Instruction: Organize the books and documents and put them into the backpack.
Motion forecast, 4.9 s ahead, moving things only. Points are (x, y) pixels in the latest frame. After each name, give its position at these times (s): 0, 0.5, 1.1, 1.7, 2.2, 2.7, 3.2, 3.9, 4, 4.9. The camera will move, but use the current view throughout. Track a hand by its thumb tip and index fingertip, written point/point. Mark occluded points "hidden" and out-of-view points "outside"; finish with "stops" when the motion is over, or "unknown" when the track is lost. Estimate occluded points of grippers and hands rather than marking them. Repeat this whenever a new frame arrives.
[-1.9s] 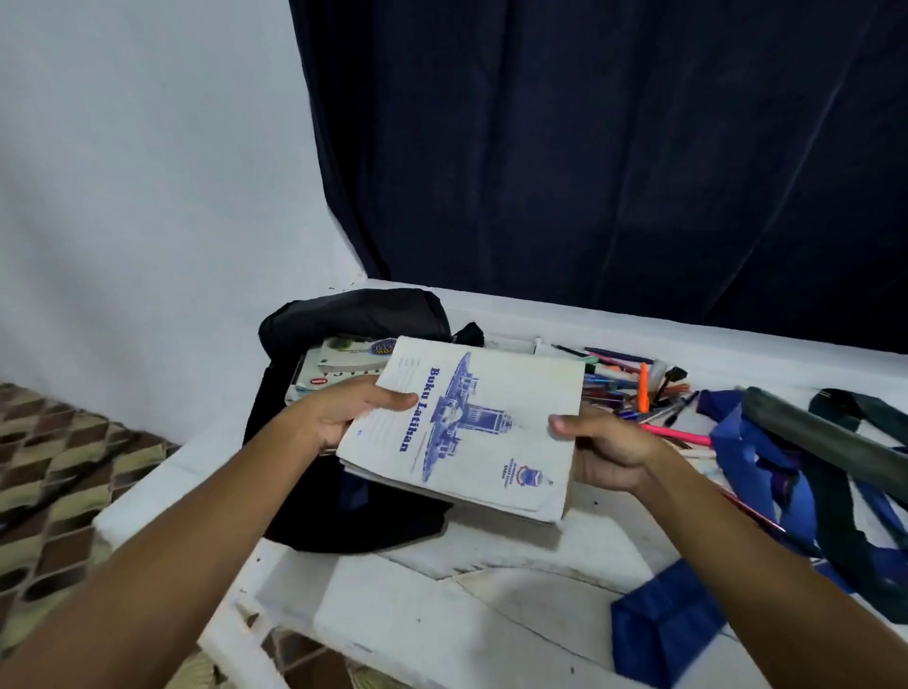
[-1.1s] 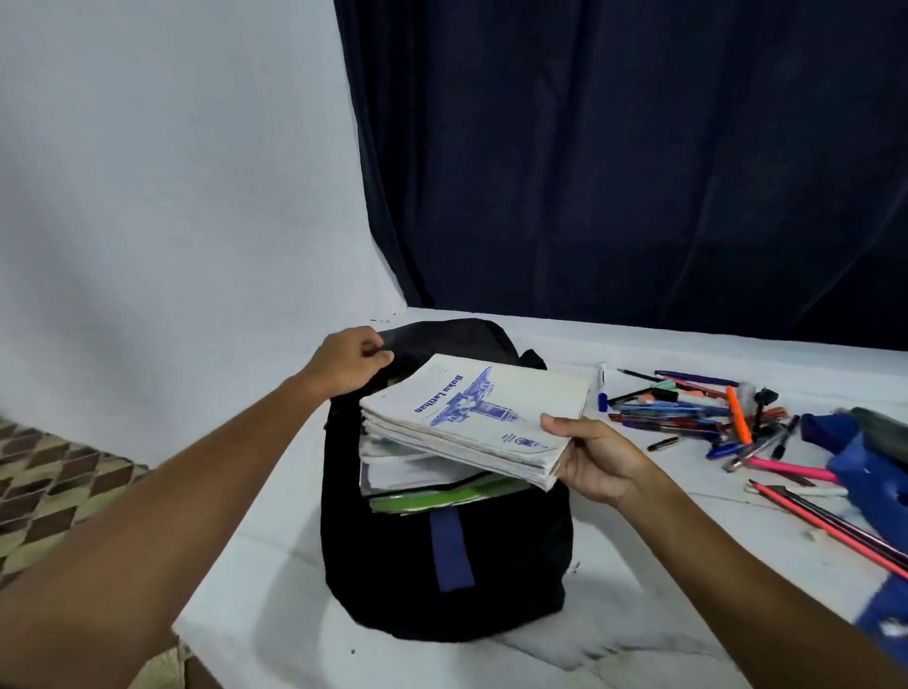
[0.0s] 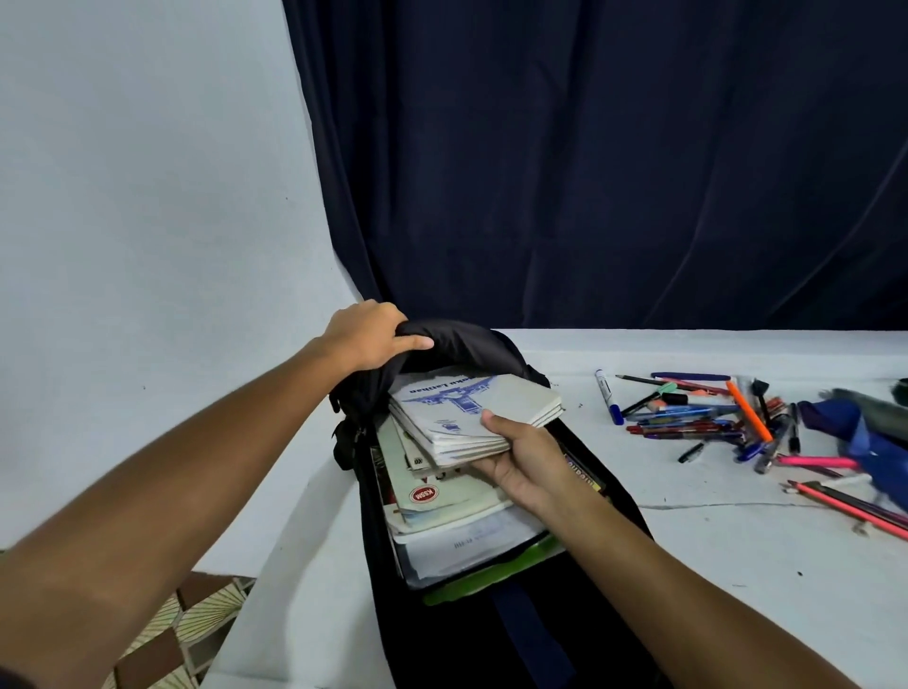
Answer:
stack of white exercise books: (471, 412) (454, 402) (459, 418) (458, 418) (464, 428) (464, 428) hidden hidden hidden hidden
black backpack: (490, 526) (489, 523) (487, 526) (483, 525) (489, 514) (465, 498) (462, 526) (454, 532) (454, 534) (507, 515)
left hand: (433, 338)/(391, 347) (437, 340)/(391, 349) (475, 357)/(447, 359) (482, 358)/(468, 354) (318, 360)/(322, 386) (250, 332)/(305, 363) (279, 474)/(383, 514) (406, 475)/(369, 487) (416, 470)/(379, 472) (502, 436)/(477, 426)
right hand: (473, 422)/(466, 416) (440, 403)/(447, 396) (465, 429)/(456, 429) (457, 424)/(457, 431) (546, 323)/(538, 347) (575, 287)/(527, 332) (640, 379)/(582, 451) (564, 423)/(558, 469) (563, 423)/(559, 474) (658, 443)/(640, 488)

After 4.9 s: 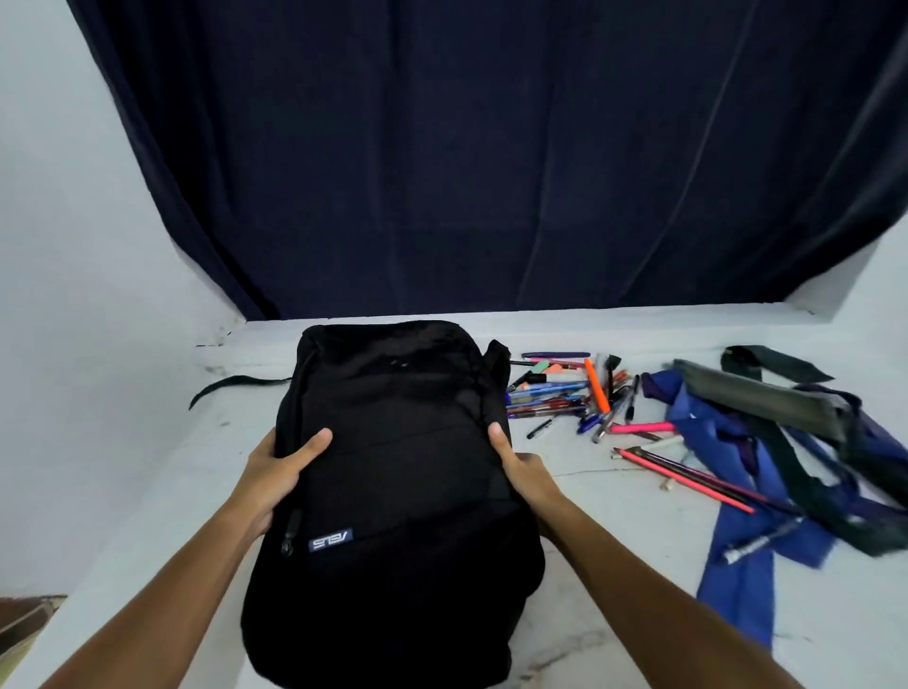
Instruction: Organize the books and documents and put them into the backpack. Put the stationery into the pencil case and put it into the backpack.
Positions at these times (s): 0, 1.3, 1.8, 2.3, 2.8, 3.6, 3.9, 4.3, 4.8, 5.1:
black backpack: (394, 500) (392, 499) (388, 459) (409, 476) stops
gray mesh pencil case: (759, 399) (759, 399) (759, 399) (776, 388) (765, 397) (746, 372) (701, 444) (714, 518) (749, 571) (767, 570)
left hand: (331, 430)/(320, 420) (384, 448)/(375, 387) (476, 399)/(466, 358) (699, 378)/(689, 369) (716, 364)/(699, 365) (656, 373)/(658, 343) (605, 455)/(608, 413) (624, 511)/(644, 463) (677, 476)/(664, 522) (695, 476)/(667, 518)
right hand: (490, 425)/(483, 468) (469, 410)/(480, 410) (540, 395)/(529, 409) (833, 406)/(829, 417) (850, 406)/(844, 418) (804, 358)/(785, 342) (758, 426)/(759, 420) (782, 518)/(766, 496) (794, 531)/(781, 523) (756, 491)/(772, 529)

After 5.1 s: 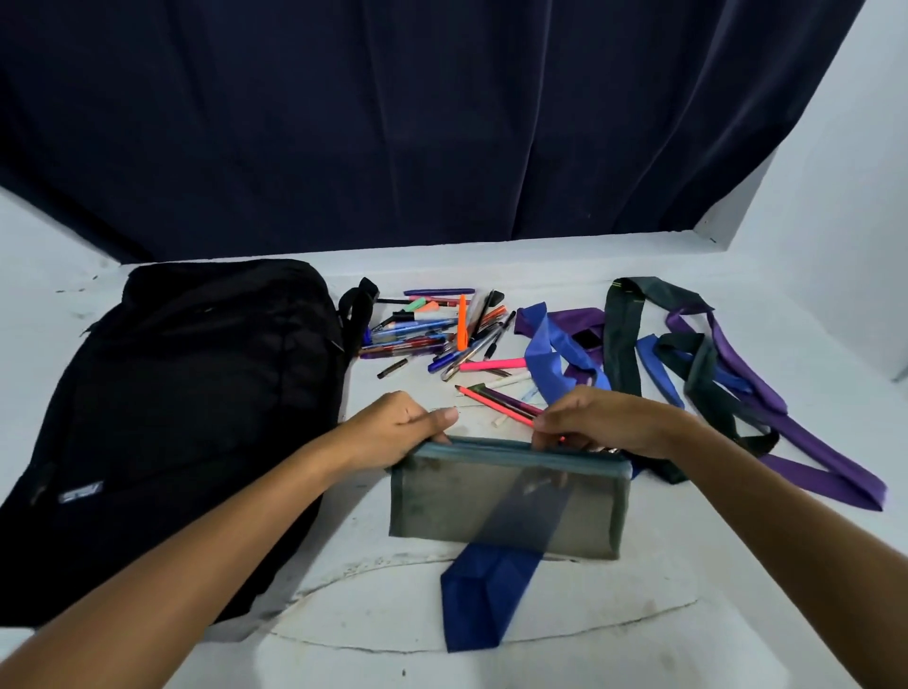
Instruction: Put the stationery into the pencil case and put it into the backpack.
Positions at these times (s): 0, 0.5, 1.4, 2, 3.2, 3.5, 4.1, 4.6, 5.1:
gray mesh pencil case: (508, 497) (510, 507) (530, 503) stops
clear and gray mechanical pen: (545, 482) (545, 482) (549, 476) (555, 341) hidden hidden hidden hidden hidden
neon red pencil: (497, 406) (497, 406) (497, 406) (497, 406) (514, 413) (513, 409) (533, 453) (512, 516) (512, 516)
slim black pen: (505, 401) (505, 401) (505, 401) (505, 401) (505, 401) (505, 401) (505, 401) (505, 401) (529, 411)
left hand: (457, 409)/(450, 451) (481, 416)/(476, 464) (491, 497)/(489, 460) (496, 513)/(494, 450) (484, 500)/(487, 439) (483, 499)/(488, 440) (496, 513)/(493, 450) (499, 510)/(492, 441) (486, 505)/(495, 439)
right hand: (528, 422)/(533, 458) (532, 486)/(513, 457) (564, 454)/(551, 463) (549, 340)/(549, 349) (518, 430)/(534, 416) (521, 421)/(535, 415) (548, 473)/(552, 472) (553, 379)/(545, 388) (523, 421)/(536, 408)

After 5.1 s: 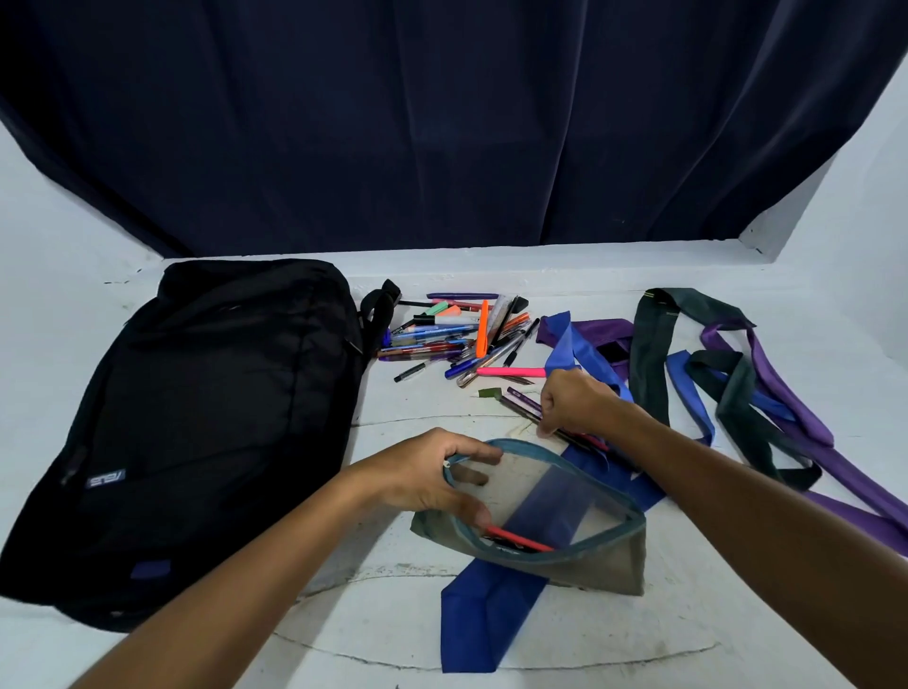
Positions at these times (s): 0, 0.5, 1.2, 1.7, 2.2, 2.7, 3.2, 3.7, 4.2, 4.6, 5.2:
gray mesh pencil case: (533, 520) (530, 515) (532, 519) (530, 519) (535, 523) (536, 523) (536, 523) (534, 521) (534, 516) (514, 488) (508, 472)
slim black pen: (545, 425) (528, 416) (523, 529) (523, 529) (523, 529) (523, 529) hidden hidden hidden hidden hidden
purple and red pencil: (575, 430) (575, 430) (568, 427) (548, 358) (535, 479) (519, 539) (519, 539) (519, 539) hidden hidden hidden
white and pale blue pencil: (534, 420) (534, 420) (534, 420) (534, 420) (534, 420) (534, 420) (529, 422) (514, 369) hidden hidden hidden
left hand: (490, 524)/(505, 453) (498, 526)/(504, 452) (498, 528)/(508, 455) (498, 523)/(506, 453) (500, 532)/(509, 468) (493, 533)/(510, 457) (491, 533)/(504, 458) (495, 528)/(506, 453) (491, 524)/(501, 450) (481, 496)/(487, 429) (470, 475)/(476, 418)
right hand: (539, 435)/(552, 422) (521, 419)/(527, 425) (559, 415)/(567, 416) (548, 354)/(549, 359) (527, 487)/(527, 481) (538, 384)/(527, 389) (524, 432)/(516, 424) (512, 329)/(510, 332) (517, 439)/(516, 450) (522, 364)/(512, 366) (511, 343)/(501, 348)

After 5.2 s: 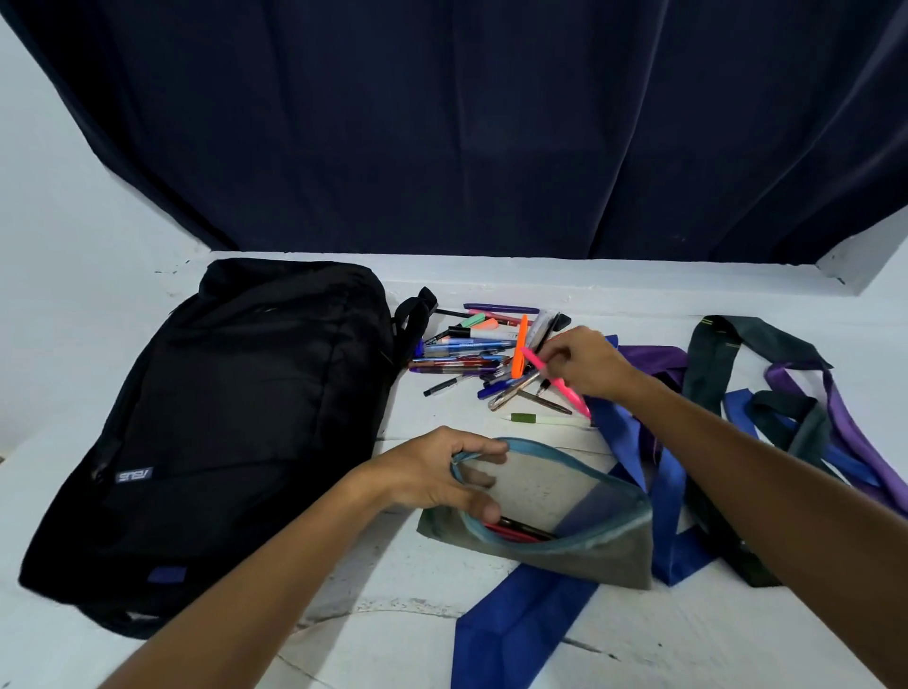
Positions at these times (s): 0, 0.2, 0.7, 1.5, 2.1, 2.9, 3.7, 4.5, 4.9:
gray mesh pencil case: (541, 516) (539, 518) (545, 528) (538, 513) (545, 505) (514, 449) (492, 448) stops
pink highlighter: (558, 382) (551, 357) (527, 546) hidden hidden hidden hidden hidden hidden
white pen with green grip: (543, 419) (543, 419) (543, 419) (551, 418) (550, 475) (495, 465) stops
left hand: (499, 519)/(509, 448) (507, 529)/(506, 450) (517, 550)/(505, 455) (506, 510)/(513, 444) (516, 504)/(524, 441) (482, 469)/(485, 399) (458, 461)/(468, 410) stops
right hand: (552, 367)/(541, 371) (549, 338)/(543, 334) (545, 459)/(534, 456) (554, 411)/(542, 412) (553, 483)/(550, 471) (560, 431)/(543, 428) (511, 384)/(514, 393) (488, 419)/(485, 426) (492, 389)/(477, 385)

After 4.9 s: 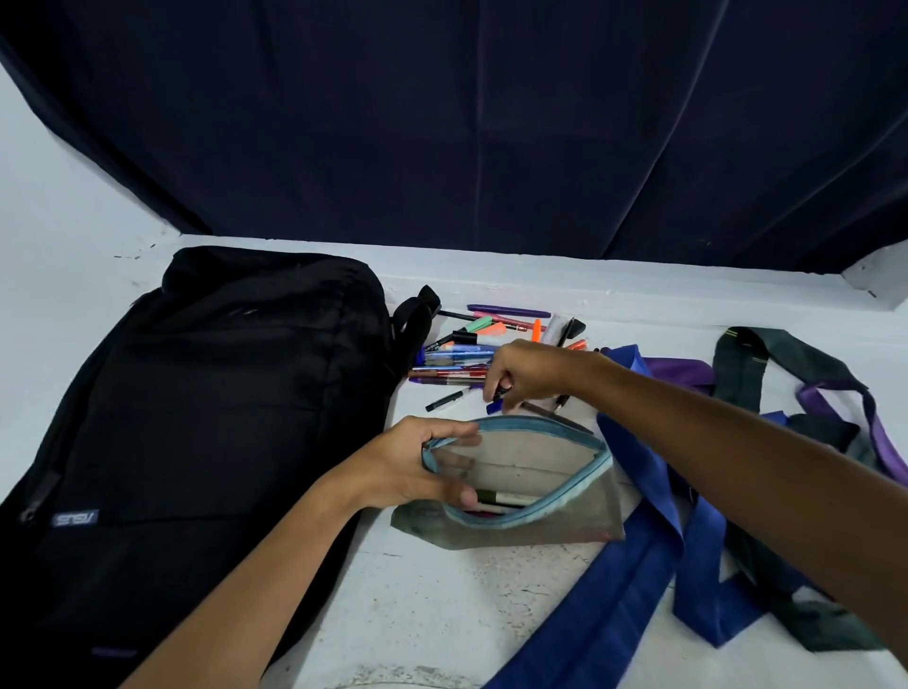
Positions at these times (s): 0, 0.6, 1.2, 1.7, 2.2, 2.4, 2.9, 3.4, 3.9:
blue capped ballpoint pen: (501, 402) (491, 336) (494, 519) (494, 519) (494, 519) (494, 519) (494, 519) (494, 519) hidden
orange highlighter: (536, 332) (536, 332) (536, 332) (531, 372) (509, 437) (513, 497) stops
clear pen with black cap: hidden (526, 384) (526, 384) (526, 384) (528, 389) (529, 391) (530, 393) (497, 357) (499, 517)
right hand: (502, 408)/(485, 401) (483, 289)/(479, 284) (522, 361)/(513, 370) (524, 388)/(513, 374) (472, 419)/(472, 420) (492, 410)/(487, 411) (528, 398)/(516, 393) (490, 326)/(489, 330) (519, 371)/(514, 379)

